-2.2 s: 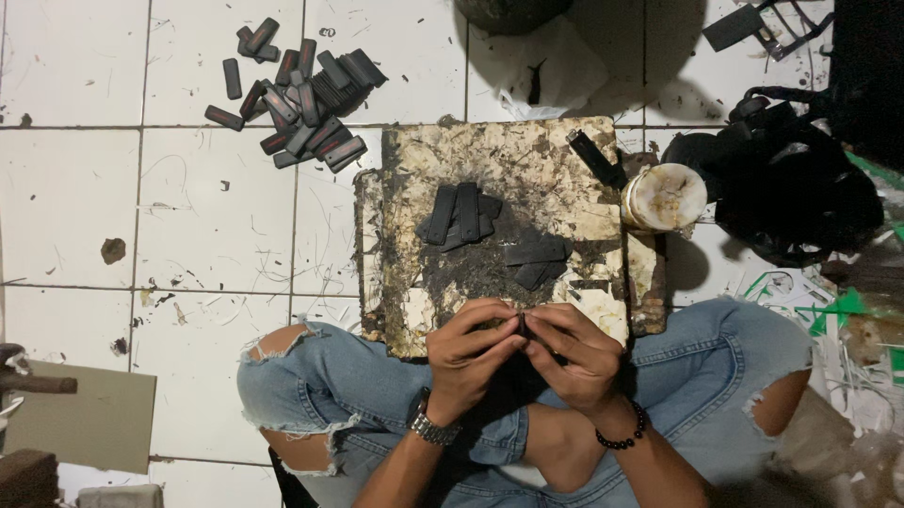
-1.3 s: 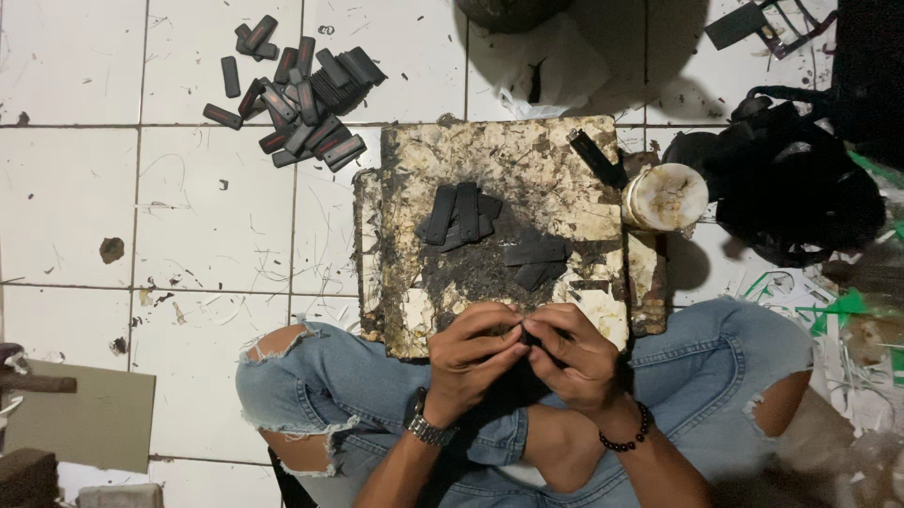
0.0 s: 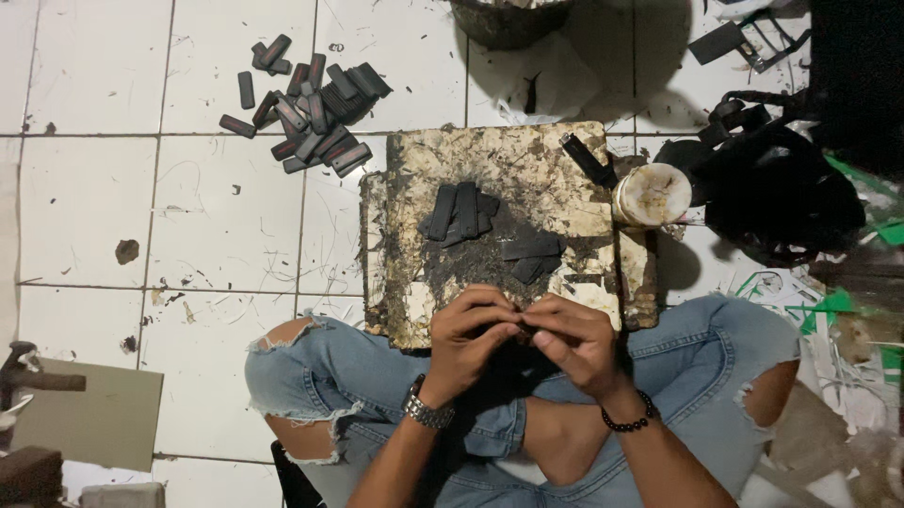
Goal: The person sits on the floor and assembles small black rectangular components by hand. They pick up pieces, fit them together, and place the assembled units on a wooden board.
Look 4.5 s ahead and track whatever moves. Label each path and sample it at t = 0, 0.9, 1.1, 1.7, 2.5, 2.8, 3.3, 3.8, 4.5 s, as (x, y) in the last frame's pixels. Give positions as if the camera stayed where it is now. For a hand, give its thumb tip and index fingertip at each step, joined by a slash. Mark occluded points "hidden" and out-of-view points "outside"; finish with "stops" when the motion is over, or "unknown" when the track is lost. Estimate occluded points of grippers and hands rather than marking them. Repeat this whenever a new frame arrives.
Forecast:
right hand: (537, 333)/(521, 318) (536, 328)/(534, 315) (536, 326)/(533, 316) (537, 325)/(536, 313) (535, 324)/(535, 314) (535, 323)/(536, 315) (540, 324)/(541, 319) (530, 330)/(531, 318) (527, 327)/(529, 322)

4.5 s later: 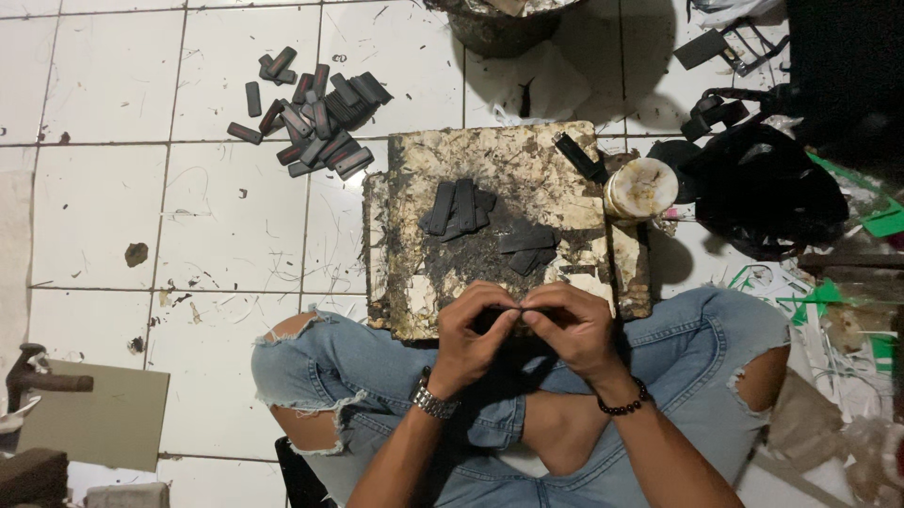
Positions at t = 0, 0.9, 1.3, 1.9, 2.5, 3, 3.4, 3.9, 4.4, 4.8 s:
left hand: (518, 309)/(516, 306) (515, 309)/(516, 311) (519, 310)/(517, 309) (508, 310)/(507, 308) (508, 310)/(514, 310) (516, 320)/(517, 276) (518, 309)/(523, 295) (519, 308)/(521, 299) stops
right hand: (523, 313)/(526, 308) (529, 308)/(527, 311) (526, 310)/(525, 311) (531, 313)/(529, 309) (525, 315)/(528, 312) (552, 289)/(546, 279) (557, 309)/(534, 294) (534, 305)/(534, 291) (531, 305)/(532, 300) (531, 306)/(531, 302)

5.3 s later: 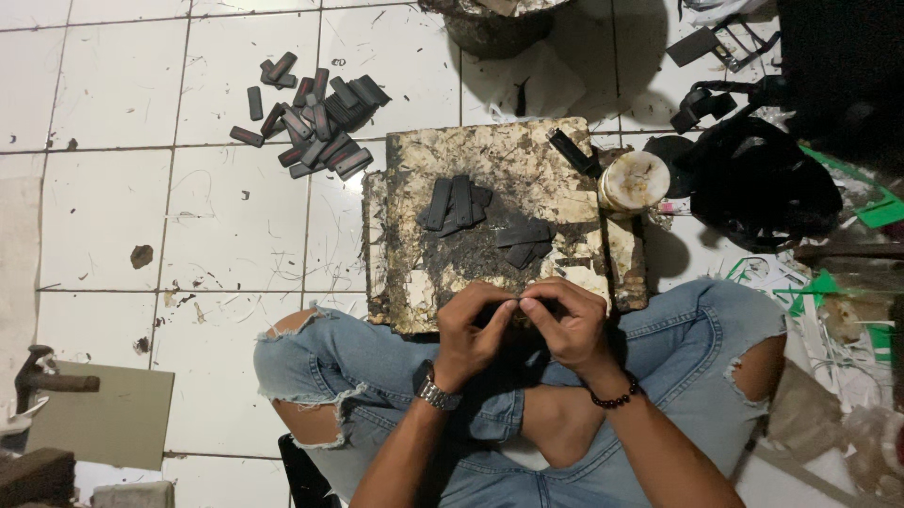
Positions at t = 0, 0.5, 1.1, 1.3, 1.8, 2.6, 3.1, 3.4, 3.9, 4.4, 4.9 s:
black rectangular piece with red stripe: (518, 299) (516, 294) (512, 305) (512, 318) (511, 325) (517, 303) (518, 292) (521, 300) (517, 297) stops
left hand: (513, 301)/(515, 300) (504, 296)/(505, 291) (493, 293)/(499, 296) (497, 296)/(506, 302) (503, 308)/(510, 314) (516, 306)/(512, 298) (502, 293)/(505, 287) (464, 280)/(473, 266) (495, 293)/(484, 284) (502, 302)/(492, 284) (498, 310)/(493, 289)
right hand: (523, 298)/(524, 299) (526, 297)/(526, 291) (527, 304)/(527, 299) (527, 320)/(528, 319) (527, 338)/(529, 326) (520, 308)/(523, 300) (526, 296)/(523, 287) (566, 283)/(558, 271) (536, 293)/(565, 275) (536, 292)/(561, 286) (528, 296)/(560, 287)

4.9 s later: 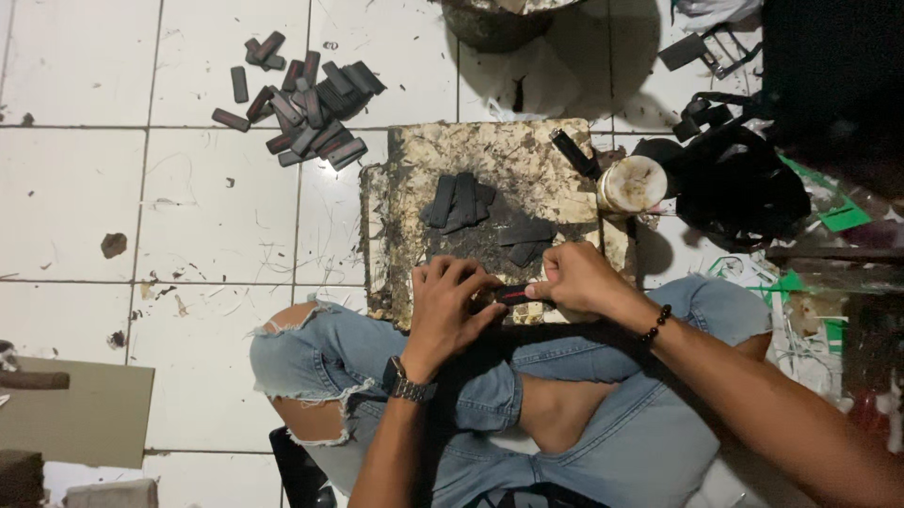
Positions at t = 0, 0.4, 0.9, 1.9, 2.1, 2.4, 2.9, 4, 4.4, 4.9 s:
left hand: (503, 309)/(498, 289) (499, 307)/(497, 289) (497, 305)/(495, 287) (443, 268)/(449, 244) (441, 267)/(447, 244) (441, 269)/(446, 245) (443, 269)/(449, 244) (464, 277)/(471, 258) (493, 306)/(503, 294) (508, 311)/(511, 304)
right hand: (529, 295)/(559, 286) (523, 294)/(551, 290) (520, 293)/(549, 285) (506, 298)/(529, 293) (499, 293)/(526, 290) (499, 296)/(522, 293) (501, 298)/(522, 292) (531, 305)/(534, 286) (540, 309)/(546, 302) (541, 307)/(548, 305)

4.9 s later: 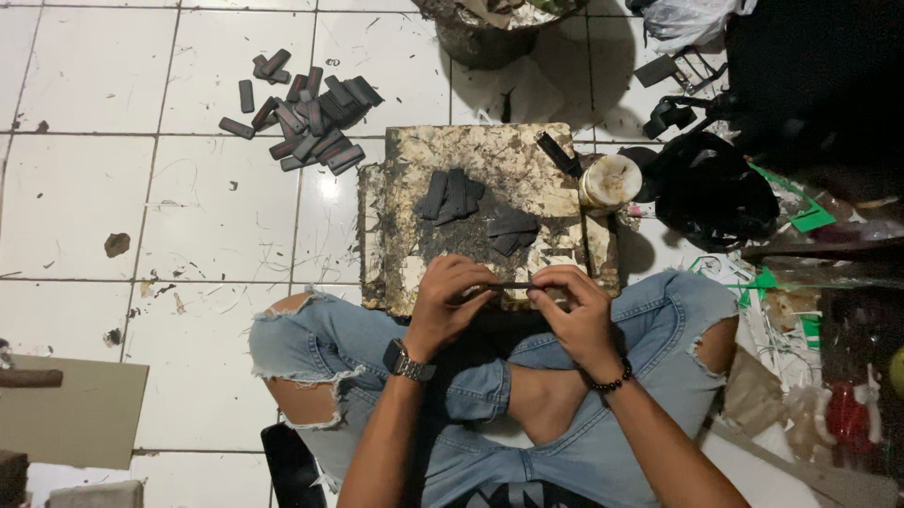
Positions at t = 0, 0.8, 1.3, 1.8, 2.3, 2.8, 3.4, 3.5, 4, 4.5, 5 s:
black rectangular piece with red stripe: (513, 285) (509, 289) (556, 268) (411, 204) (271, 142) stops
flat dark gray strip: (511, 224) (511, 224) (511, 224) (511, 224) (511, 224) (511, 224) (520, 224) (518, 225) (509, 270) (476, 254) (453, 261)
left hand: (497, 290)/(500, 283) (508, 287)/(509, 267) (468, 262)/(477, 257) (471, 279)/(464, 271) (483, 275)/(483, 267) (489, 267)/(494, 260) (495, 269)/(497, 256) (496, 270)/(497, 258) (505, 283)/(503, 249) (476, 258)/(474, 242) (468, 254)/(467, 240)
right hand: (528, 287)/(534, 285) (531, 291)/(543, 275) (567, 274)/(577, 265) (363, 174)/(375, 152) (550, 234)/(546, 231) (532, 236)/(529, 210) (526, 240)/(534, 212) (525, 242)/(529, 215) (528, 279)/(524, 249) (512, 260)/(504, 247) (504, 257)/(498, 238)

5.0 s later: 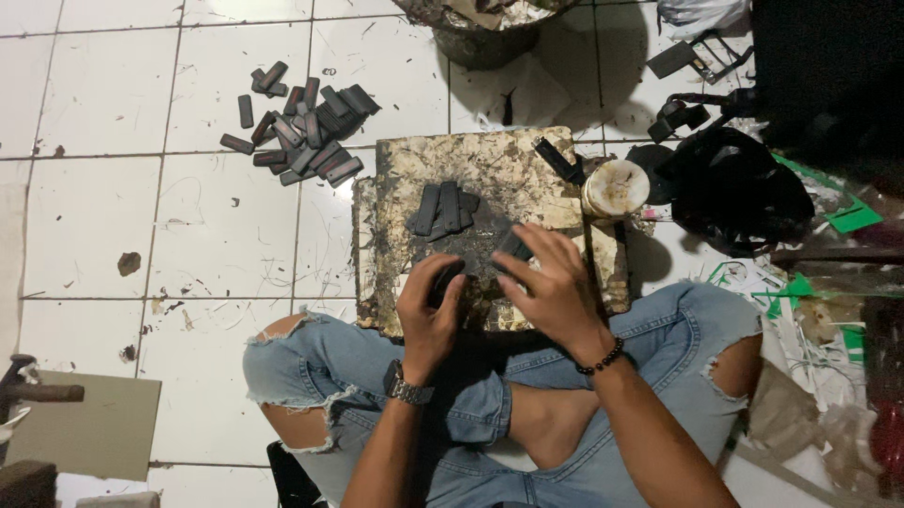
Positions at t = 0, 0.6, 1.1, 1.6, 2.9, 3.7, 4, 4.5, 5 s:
flat dark gray strip: (446, 279) (453, 285) (490, 285) (499, 287) (505, 291) (505, 294) (506, 294) (476, 275) (478, 227)
black rectangular piece: (427, 209) (427, 209) (427, 209) (427, 209) (429, 202) (439, 231) (420, 232) (390, 233) (360, 234)
small bunch of dark gray strips: (514, 247) (546, 231) stops
stack of black rectangular pieces: (452, 209) (452, 209) (452, 209) (452, 209) (452, 209) (469, 230) (468, 235) (468, 242) (458, 248)
left hand: (459, 275)/(457, 260) (470, 282)/(464, 265) (488, 298)/(479, 283) (502, 305)/(494, 300) (450, 216)/(450, 214) (451, 233)/(440, 212) (442, 242)/(443, 225) (438, 250)/(447, 238) (361, 233)/(345, 231)
right hand: (500, 275)/(493, 255) (528, 280)/(523, 275) (503, 297)/(513, 286) (501, 294)/(510, 292) (511, 288)/(511, 277) (510, 290)/(509, 272) (514, 288)/(514, 266) (481, 284)/(480, 257) (480, 231)/(478, 211)

